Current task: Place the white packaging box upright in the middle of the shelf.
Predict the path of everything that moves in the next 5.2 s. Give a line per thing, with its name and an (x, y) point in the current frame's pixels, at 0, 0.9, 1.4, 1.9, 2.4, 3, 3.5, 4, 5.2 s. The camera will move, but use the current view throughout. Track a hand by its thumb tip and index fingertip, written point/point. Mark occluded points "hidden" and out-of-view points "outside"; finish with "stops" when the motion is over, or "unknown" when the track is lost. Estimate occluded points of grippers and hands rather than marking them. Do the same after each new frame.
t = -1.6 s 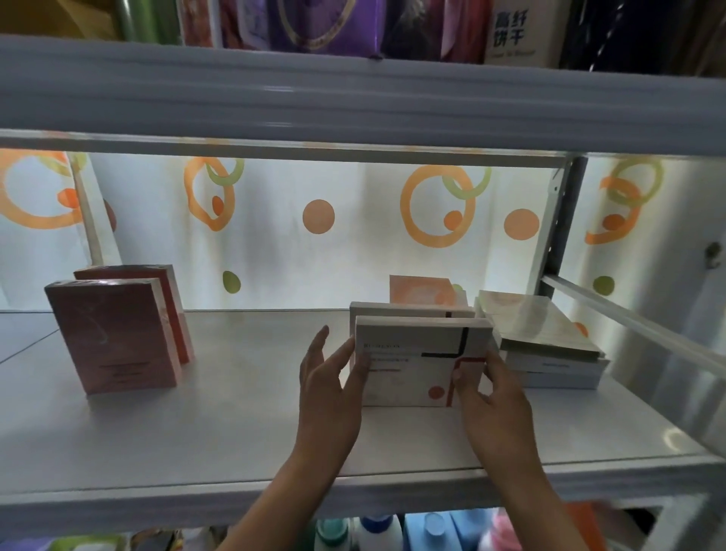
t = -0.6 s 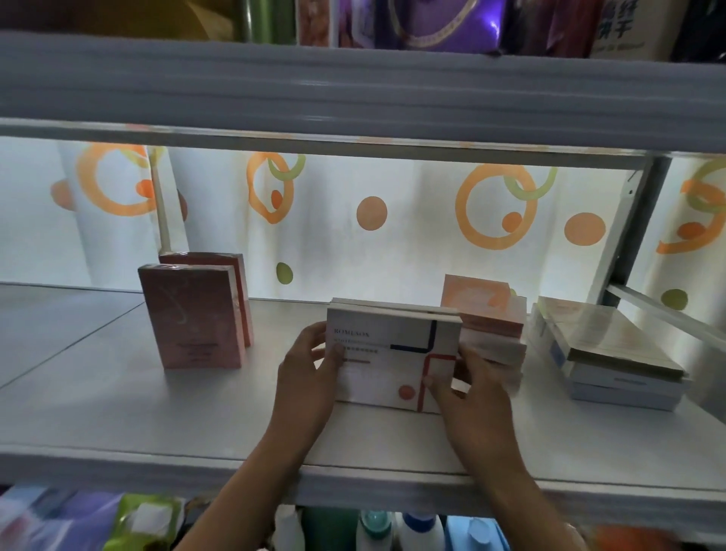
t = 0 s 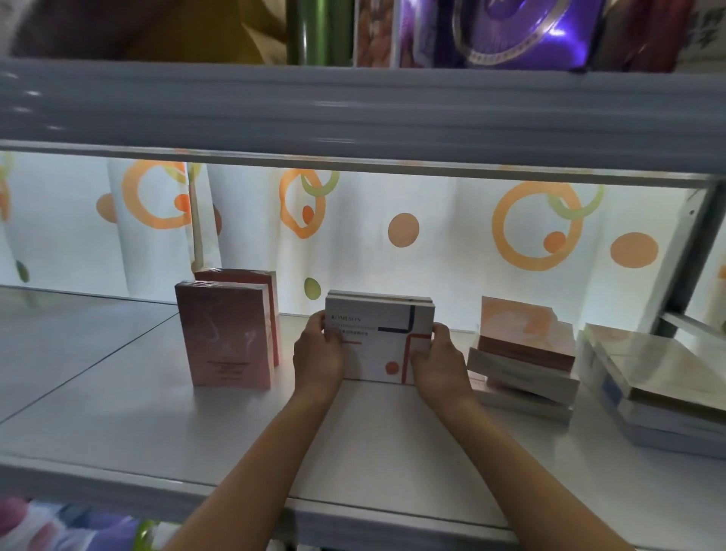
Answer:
pink box: (522, 327) (522, 327) (522, 327) (522, 327) (526, 327) (528, 294) (533, 290) (532, 291) (489, 275)
left hand: (331, 322)/(332, 310) (341, 340)/(329, 320) (347, 342)/(320, 310) (493, 336)/(490, 302) (512, 339)/(491, 320) (513, 350)/(487, 303) (512, 355)/(498, 302) (513, 355)/(500, 307) (521, 314)/(510, 304)
right hand: (420, 350)/(422, 332) (406, 358)/(418, 341) (410, 360)/(428, 337) (555, 337)/(565, 318) (552, 338)/(561, 338) (553, 338)/(560, 314) (552, 340)/(563, 316) (549, 343)/(564, 318) (493, 328)/(486, 305)

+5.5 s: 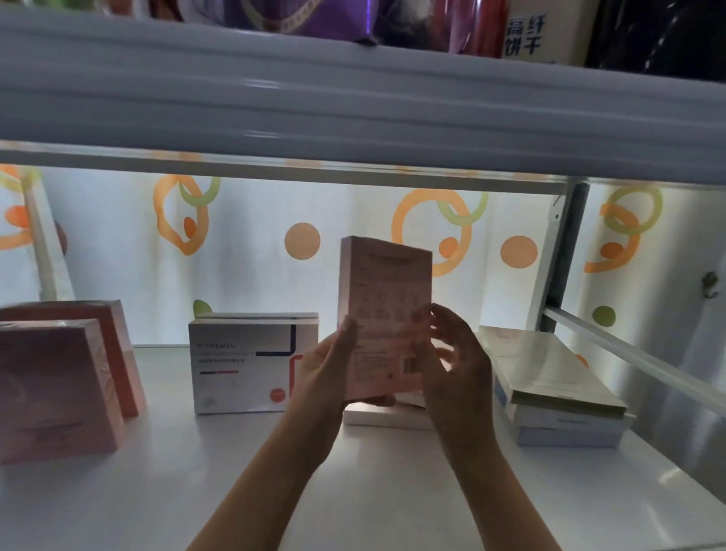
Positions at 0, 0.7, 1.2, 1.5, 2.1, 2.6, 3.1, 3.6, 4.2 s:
pink box: (386, 318) (394, 329) (403, 324) (365, 328) (76, 354) outside outside outside outside
left hand: (364, 323)/(390, 322) (358, 329)/(380, 343) (373, 339)/(352, 323) (353, 364)/(314, 303) (74, 413)/(96, 398) outside outside outside outside
right hand: (416, 325)/(427, 303) (433, 342)/(433, 323) (436, 351)/(433, 329) (376, 382)/(379, 344) (87, 421)/(156, 351) (40, 463)/(56, 425) (42, 454)/(64, 418) (37, 457)/(62, 417) (29, 466)/(77, 411)

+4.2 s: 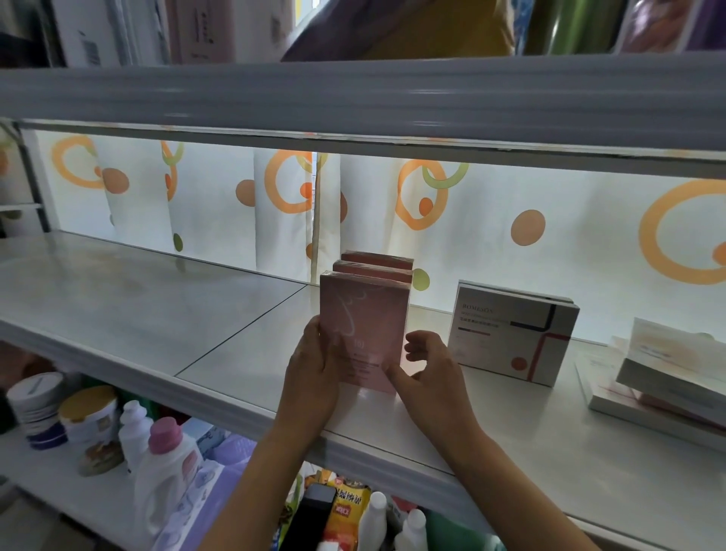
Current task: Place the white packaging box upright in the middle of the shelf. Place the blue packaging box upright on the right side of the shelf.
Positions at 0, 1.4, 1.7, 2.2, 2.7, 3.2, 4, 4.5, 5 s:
pink box: (363, 333) (550, 366) stops
blue and white Romeson box: (678, 367) (679, 363) (679, 370) (686, 360) outside outside (725, 404) (708, 403) outside
left hand: (340, 332)/(333, 320) (708, 404)/(646, 331) (681, 403)/(662, 350) (685, 409)/(659, 368) outside/(709, 347) outside (717, 351)/(705, 334) (704, 350)/(680, 345) outside
right hand: (382, 360)/(402, 333) (719, 405)/outside outside outside outside outside outside outside outside

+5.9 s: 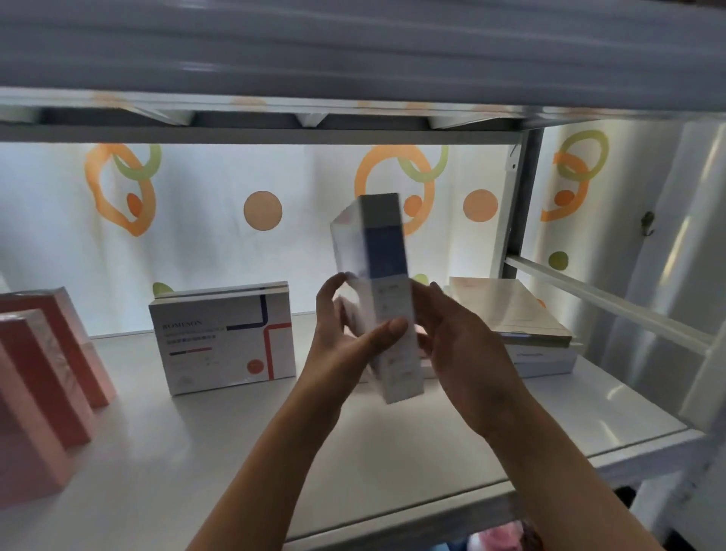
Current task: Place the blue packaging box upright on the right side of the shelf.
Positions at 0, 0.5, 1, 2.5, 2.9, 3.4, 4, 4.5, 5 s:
blue and white Romeson box: (380, 295) (355, 302) (391, 301) (432, 338) (418, 353) (463, 367) (484, 351) (415, 253) (378, 294)
pink box: (412, 362) (412, 362) (412, 362) (412, 362) (412, 362) (412, 362) (385, 373) (400, 482) (387, 504)
white box with red stripe: hidden hidden hidden hidden hidden hidden (384, 404) (399, 519) (409, 535)
left hand: (411, 325)/(358, 269) (305, 286)/(358, 277) (328, 299)/(368, 296) (449, 358)/(366, 275) (396, 329)/(411, 339) (365, 340)/(375, 324) (369, 396)/(387, 367) (354, 458)/(375, 425) (381, 459)/(374, 426)
right hand: (426, 287)/(393, 284) (373, 316)/(409, 276) (404, 315)/(428, 288) (461, 344)/(429, 312) (425, 367)/(429, 318) (439, 385)/(472, 343) (486, 353)/(486, 327) (415, 276)/(441, 254) (401, 315)/(395, 308)

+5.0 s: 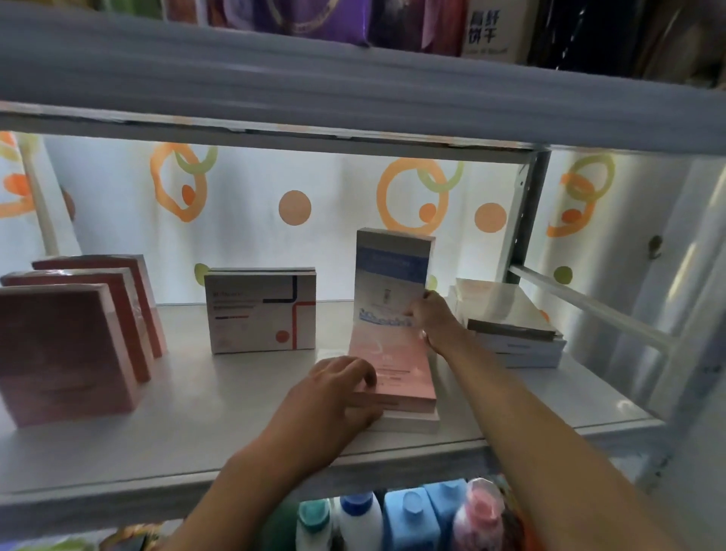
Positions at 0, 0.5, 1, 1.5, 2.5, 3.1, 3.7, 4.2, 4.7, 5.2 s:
pink box: (391, 366) (391, 367) (398, 349) (360, 317) (275, 319) (273, 331) (270, 355) (273, 355) (145, 342) outside
white box with red stripe: (403, 421) (368, 409) stops
left hand: (384, 406)/(381, 381) (391, 406)/(354, 330) (384, 403)/(373, 343) (340, 369)/(327, 314) (273, 378)/(230, 324) (273, 410)/(266, 369) (273, 435)/(226, 366) (267, 432)/(231, 376) (198, 422)/(143, 364) outside
right hand: (409, 305)/(405, 300) (423, 328)/(430, 326) (428, 329)/(429, 315) (392, 309)/(414, 283) (302, 305)/(307, 287) (326, 298)/(273, 297) (315, 313)/(271, 329) (326, 320)/(277, 321) (203, 333)/(156, 339) (34, 413)/(34, 365)

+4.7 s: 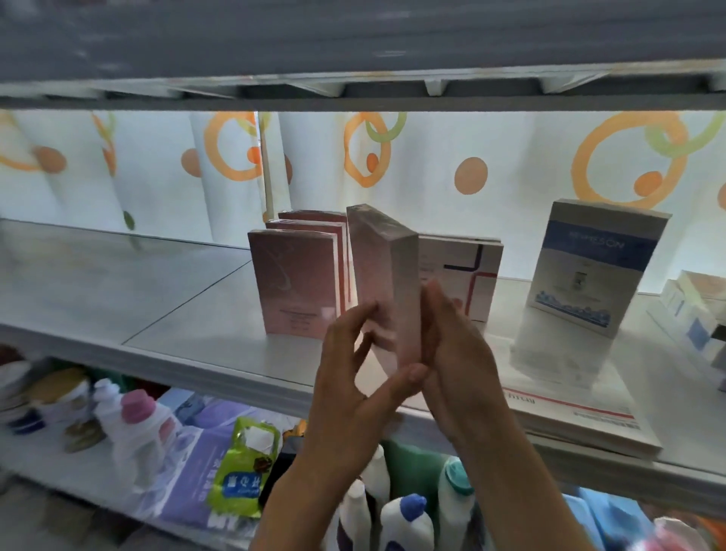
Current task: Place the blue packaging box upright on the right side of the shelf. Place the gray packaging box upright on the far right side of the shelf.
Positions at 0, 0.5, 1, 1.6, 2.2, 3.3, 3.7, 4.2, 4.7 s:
pink box: (386, 284) (277, 303) (288, 300) (285, 304) (282, 305) hidden hidden hidden hidden
white box with red stripe: (573, 392) (573, 392) (573, 392) (573, 392) (573, 392) (566, 387) (570, 361) (552, 316) (557, 332)
left hand: (425, 362)/(386, 302) (270, 336)/(258, 308) (232, 311)/(245, 295) (252, 318)/(246, 302) (246, 322)/(242, 309) (496, 356)/(474, 328) (501, 360)/(489, 317) (479, 310)/(451, 271) (511, 304)/(478, 264)
right hand: (432, 285)/(388, 284) (307, 324)/(309, 288) (309, 326)/(319, 298) (307, 330)/(319, 306) (306, 331)/(321, 309) (612, 375)/(628, 362) (607, 371)/(625, 351) (563, 345)/(626, 306) (603, 302)/(605, 281)

